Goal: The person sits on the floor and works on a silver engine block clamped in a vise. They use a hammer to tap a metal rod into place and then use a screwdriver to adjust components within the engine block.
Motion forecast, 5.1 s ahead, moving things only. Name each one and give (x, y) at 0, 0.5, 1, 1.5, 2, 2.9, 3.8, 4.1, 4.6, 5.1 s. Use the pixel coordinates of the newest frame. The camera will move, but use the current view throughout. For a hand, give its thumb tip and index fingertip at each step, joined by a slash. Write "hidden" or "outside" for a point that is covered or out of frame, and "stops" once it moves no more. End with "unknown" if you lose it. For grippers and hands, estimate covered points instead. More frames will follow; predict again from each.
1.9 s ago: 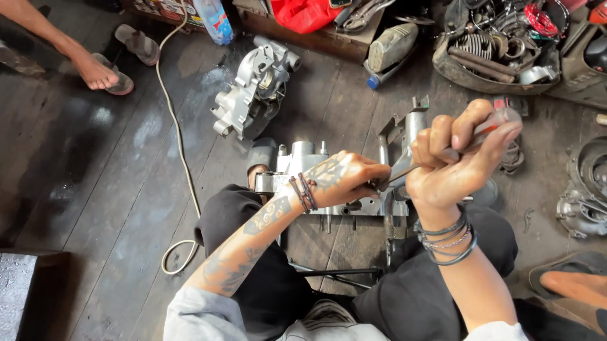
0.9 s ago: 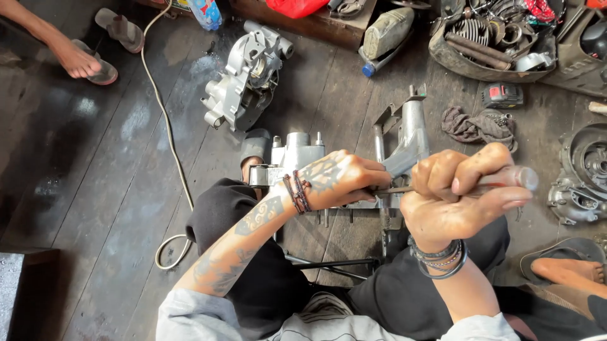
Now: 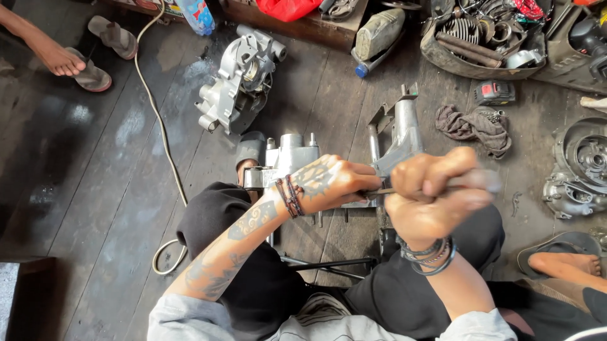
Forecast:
long screwdriver with translucent red handle: (432, 186) (446, 180) (461, 173) (445, 165) (446, 170) (454, 153) (432, 126) (391, 130) (407, 156) (415, 160)
left hand: (366, 201)/(367, 188) (369, 197)/(370, 184) (373, 189)/(377, 179) (377, 197)/(370, 185) (370, 195)/(364, 184) (368, 185)/(378, 174) (368, 184)/(364, 168) (356, 171)/(360, 152) (364, 192)/(361, 178) (367, 200)/(360, 187)
right hand: (482, 202)/(434, 186) (518, 185)/(462, 178) (557, 181)/(486, 169) (508, 165)/(457, 165) (504, 173)/(454, 167) (535, 143)/(476, 146) (495, 83)/(439, 106) (414, 103)/(385, 105) (442, 143)/(411, 140) (480, 153)/(424, 148)

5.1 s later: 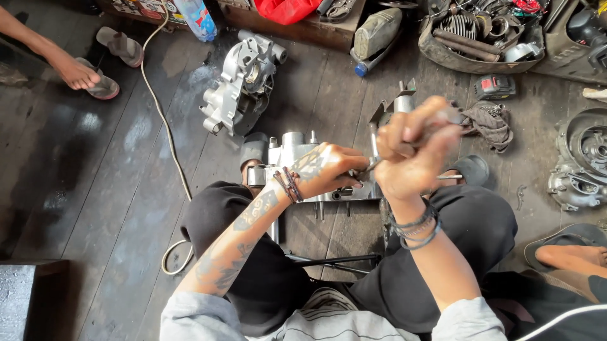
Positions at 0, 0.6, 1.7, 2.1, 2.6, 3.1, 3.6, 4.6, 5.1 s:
long screwdriver with translucent red handle: (408, 144) (439, 143) (418, 160) (426, 155) (466, 162) (408, 159) (403, 157) (418, 139) (397, 125)
left hand: (367, 189)/(359, 177) (381, 189)/(366, 178) (368, 187)/(361, 176) (372, 187)/(363, 177) (374, 182)/(371, 174) (366, 187)/(361, 178) (358, 190)/(358, 179) (376, 189)/(372, 176) (373, 180)/(362, 170)
right hand: (467, 132)/(416, 132) (513, 129)/(451, 135) (480, 158)/(435, 151) (493, 146)/(439, 148) (575, 173)/(509, 163) (454, 156)/(414, 162) (451, 148)/(406, 155) (473, 122)/(428, 131) (449, 96)/(403, 105)

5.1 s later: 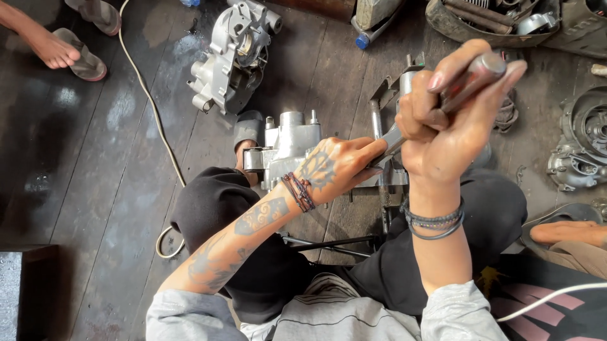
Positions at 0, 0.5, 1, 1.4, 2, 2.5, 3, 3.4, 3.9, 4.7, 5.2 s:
long screwdriver with translucent red handle: (436, 114) (464, 100) (462, 73) (440, 62) (406, 53) (408, 73) (453, 128) (447, 114) (443, 135) (474, 136) (486, 140)
left hand: (385, 169)/(374, 158) (394, 168)/(383, 158) (389, 152)/(383, 154) (381, 153)/(379, 148) (379, 157)/(370, 146) (365, 155)/(372, 150) (378, 167)/(376, 162) (364, 162)/(366, 162) (367, 168)/(373, 165) (378, 159)/(375, 162) (382, 168)/(370, 160)
right hand: (517, 80)/(443, 88) (520, 81)/(464, 60) (505, 52)/(463, 64) (473, 39)/(434, 56) (430, 17)/(398, 40) (434, 55)/(403, 68) (462, 127)/(471, 123) (490, 95)/(475, 101) (442, 111)/(468, 121) (536, 129)/(482, 161) (565, 148)/(491, 150)

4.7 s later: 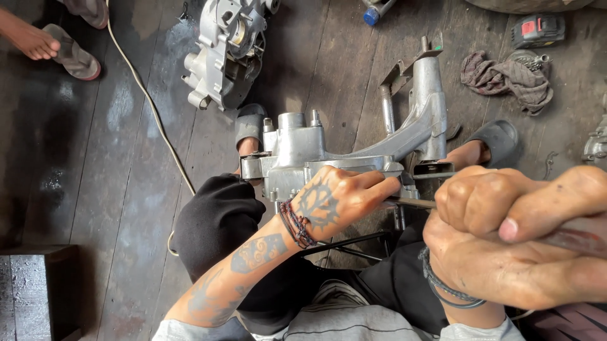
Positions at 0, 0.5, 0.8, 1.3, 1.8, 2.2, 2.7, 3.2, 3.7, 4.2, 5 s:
long screwdriver with translucent red handle: (507, 224) (524, 230) (503, 214) (513, 211) (504, 201) (508, 198) (504, 190) (501, 192) (516, 201) (505, 197) (515, 207)
left hand: (385, 188)/(381, 193) (390, 196)/(376, 189) (378, 187)/(377, 189) (398, 198)/(384, 190) (394, 195)/(384, 186) (391, 193)/(383, 184) (384, 189)/(382, 182) (387, 195)/(378, 185) stops
right hand: outside/(514, 235) outside/(530, 229) outside/(520, 226) (545, 234)/(560, 230) (576, 218)/(526, 218) (565, 212)/(513, 214) outside/(526, 193) outside/(517, 192) outside/(527, 195) outside/(516, 191) outside/(536, 197)

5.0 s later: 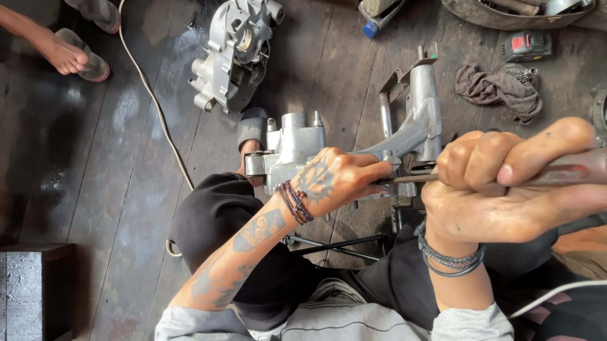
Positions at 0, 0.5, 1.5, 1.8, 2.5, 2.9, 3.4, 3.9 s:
long screwdriver with translucent red handle: (493, 173) (487, 175) (406, 310) (396, 298) (399, 273) (407, 276) (373, 265) (370, 256)
left hand: (385, 189)/(381, 174) (389, 189)/(382, 177) (367, 223)/(361, 238) (367, 237)/(360, 249) (343, 179)/(343, 176) (343, 169)/(327, 170) (341, 167)/(340, 151) (350, 179)/(349, 152)
right hand: (605, 200)/(512, 168) (602, 209)/(496, 176) outside outside (405, 303)/(401, 276) (416, 301)/(408, 281) (375, 277)/(375, 274) (372, 261)/(372, 253)

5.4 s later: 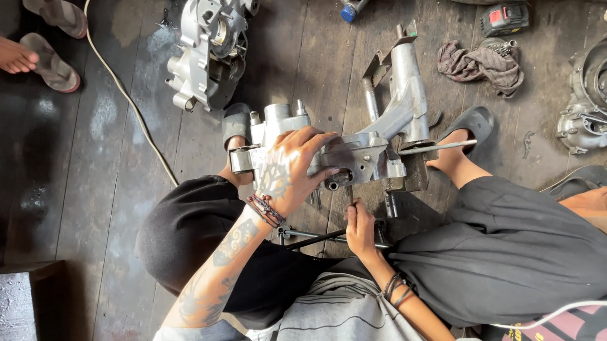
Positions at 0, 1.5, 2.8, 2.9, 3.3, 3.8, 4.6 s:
left hand: (337, 173)/(335, 137) (340, 170)/(338, 137) (331, 157)/(335, 141) stops
right hand: (353, 207)/(347, 210) (352, 205)/(349, 204) (348, 206)/(345, 211) (345, 208)/(341, 212) (350, 207)/(344, 213) (348, 207)/(342, 213) (340, 206)/(334, 211)

